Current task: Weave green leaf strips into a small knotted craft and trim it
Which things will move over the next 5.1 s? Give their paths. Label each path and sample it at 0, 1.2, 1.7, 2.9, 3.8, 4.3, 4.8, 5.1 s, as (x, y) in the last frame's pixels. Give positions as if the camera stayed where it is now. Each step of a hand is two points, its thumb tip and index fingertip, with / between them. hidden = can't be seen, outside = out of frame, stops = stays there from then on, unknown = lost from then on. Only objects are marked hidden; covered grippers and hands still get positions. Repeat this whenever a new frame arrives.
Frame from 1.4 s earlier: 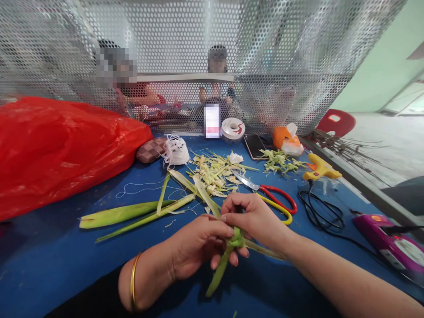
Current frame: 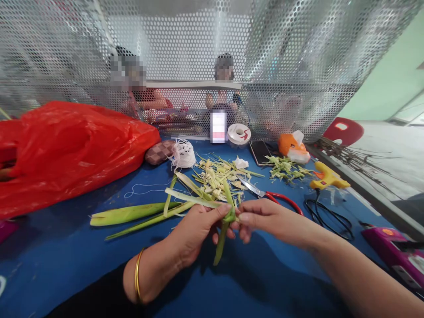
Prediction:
woven green leaf craft: (230, 215) (229, 211) (226, 213) (231, 225) (239, 254) (217, 202) (224, 205) (222, 203)
left hand: (235, 206)/(241, 223) (230, 199)/(235, 213) (236, 210)/(232, 219) (241, 224)/(244, 231) (255, 259)/(256, 268) (223, 193)/(226, 197) (234, 209)/(235, 200) (233, 205)/(232, 200)
right hand: (233, 218)/(235, 228) (237, 212)/(246, 227) (234, 213)/(236, 224) (233, 201)/(243, 220) (227, 224)/(229, 231) (222, 229)/(225, 234) (222, 222)/(224, 243) (220, 230)/(223, 251)

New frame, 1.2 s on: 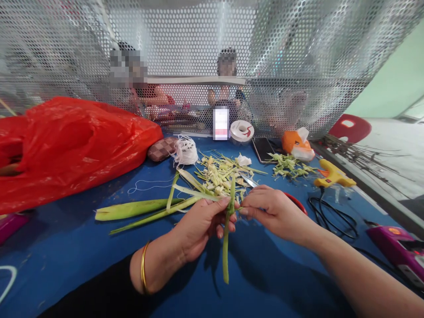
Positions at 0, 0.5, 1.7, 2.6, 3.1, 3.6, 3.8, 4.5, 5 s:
woven green leaf craft: (231, 208) (229, 210) (234, 222) (241, 250) (219, 199) (227, 202) (225, 200) (228, 203) (225, 203)
left hand: (233, 196)/(238, 210) (239, 207)/(234, 216) (243, 221)/(247, 228) (258, 255)/(258, 264) (225, 189)/(229, 194) (237, 206)/(238, 197) (236, 202)/(235, 197) (236, 206)/(235, 202) (232, 205)/(232, 202)
right hand: (239, 208)/(249, 224) (237, 210)/(239, 220) (236, 198)/(246, 217) (230, 220)/(231, 227) (224, 225)/(228, 230) (225, 219)/(227, 239) (223, 226)/(225, 247) (219, 225)/(217, 241) (220, 227)/(220, 246)

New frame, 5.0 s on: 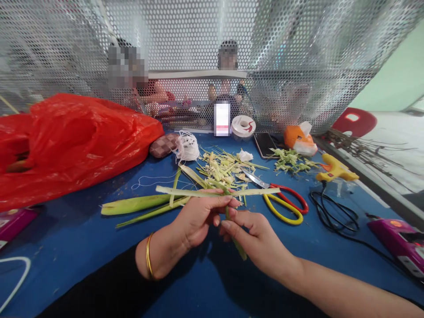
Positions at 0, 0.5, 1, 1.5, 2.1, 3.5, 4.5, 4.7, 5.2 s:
woven green leaf craft: (227, 197) (229, 199) (229, 198) (228, 195) (240, 214) (248, 244) (243, 220) (243, 222) (234, 209)
left hand: (234, 198)/(234, 196) (239, 197)/(239, 204) (237, 198)/(237, 200) (232, 195)/(234, 195) (252, 214)/(252, 221) (261, 248)/(265, 256) (245, 211)/(255, 224) (249, 217)/(256, 226) (239, 204)/(244, 210)
right hand: (222, 219)/(222, 238) (243, 192)/(245, 199) (245, 191)/(247, 198) (245, 188)/(247, 196) (238, 197)/(243, 205) (230, 224)/(237, 229) (238, 201)/(245, 208) (238, 200)/(247, 206) (238, 212)/(244, 222)

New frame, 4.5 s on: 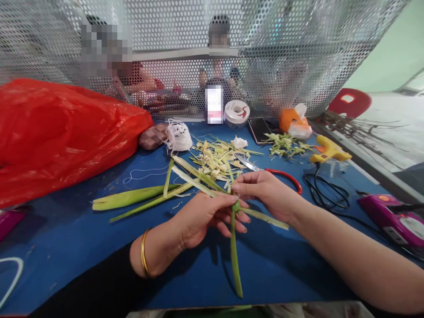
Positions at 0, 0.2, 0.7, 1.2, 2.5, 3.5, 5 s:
woven green leaf craft: (235, 206) (236, 208) (227, 196) (225, 194) (240, 233) (215, 187) (222, 187)
left hand: (238, 197)/(247, 209) (242, 203)/(249, 210) (232, 190)/(237, 196) (231, 192)/(233, 194) (249, 230)/(255, 239) (219, 178)/(222, 181) (224, 172)/(230, 184)
right hand: (230, 187)/(237, 194) (230, 187)/(239, 192) (230, 199)/(237, 208) (237, 195)/(247, 205) (220, 211)/(227, 213) (228, 213)/(218, 205) (229, 183)/(232, 183)

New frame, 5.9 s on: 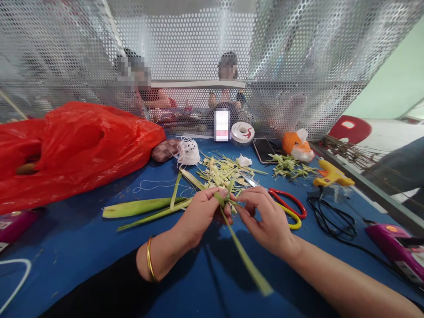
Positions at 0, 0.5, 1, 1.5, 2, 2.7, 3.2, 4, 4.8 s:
woven green leaf craft: (225, 200) (223, 201) (220, 200) (229, 208) (226, 205) (227, 201) (226, 196) (223, 199) (224, 203)
left hand: (231, 189)/(234, 202) (231, 191)/(232, 205) (230, 190)/(229, 206) (239, 201)/(238, 214) (229, 193)/(229, 204) (226, 194)/(229, 200) (223, 197)/(227, 196) (222, 194)/(227, 195) (231, 197)/(231, 206)
right hand: (242, 207)/(235, 203) (239, 209)/(236, 205) (243, 209)/(225, 216) (227, 227)/(222, 234) (242, 219)/(231, 220) (237, 215)/(236, 216) (240, 209)/(237, 213) (228, 225)/(220, 223) (238, 215)/(229, 215)

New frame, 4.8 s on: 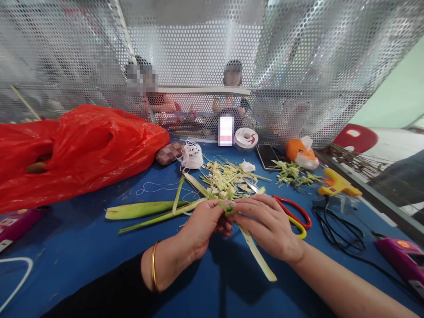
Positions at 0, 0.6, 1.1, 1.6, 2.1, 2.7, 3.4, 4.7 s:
woven green leaf craft: (228, 209) (233, 211) (236, 214) (240, 212) (235, 204) (235, 207) (237, 212) (238, 209)
left hand: (235, 203)/(235, 212) (239, 209)/(243, 219) (242, 213)/(248, 215) (242, 213)/(249, 212) (241, 207)/(245, 211) (241, 208)/(243, 214) (245, 217)/(243, 228) (250, 214)/(248, 221)
right hand: (242, 222)/(233, 221) (237, 214)/(247, 210) (239, 211)/(243, 208) (245, 205)/(247, 208) (241, 212)/(235, 207) (250, 197)/(253, 215) (241, 208)/(249, 219) (243, 207)/(245, 212)

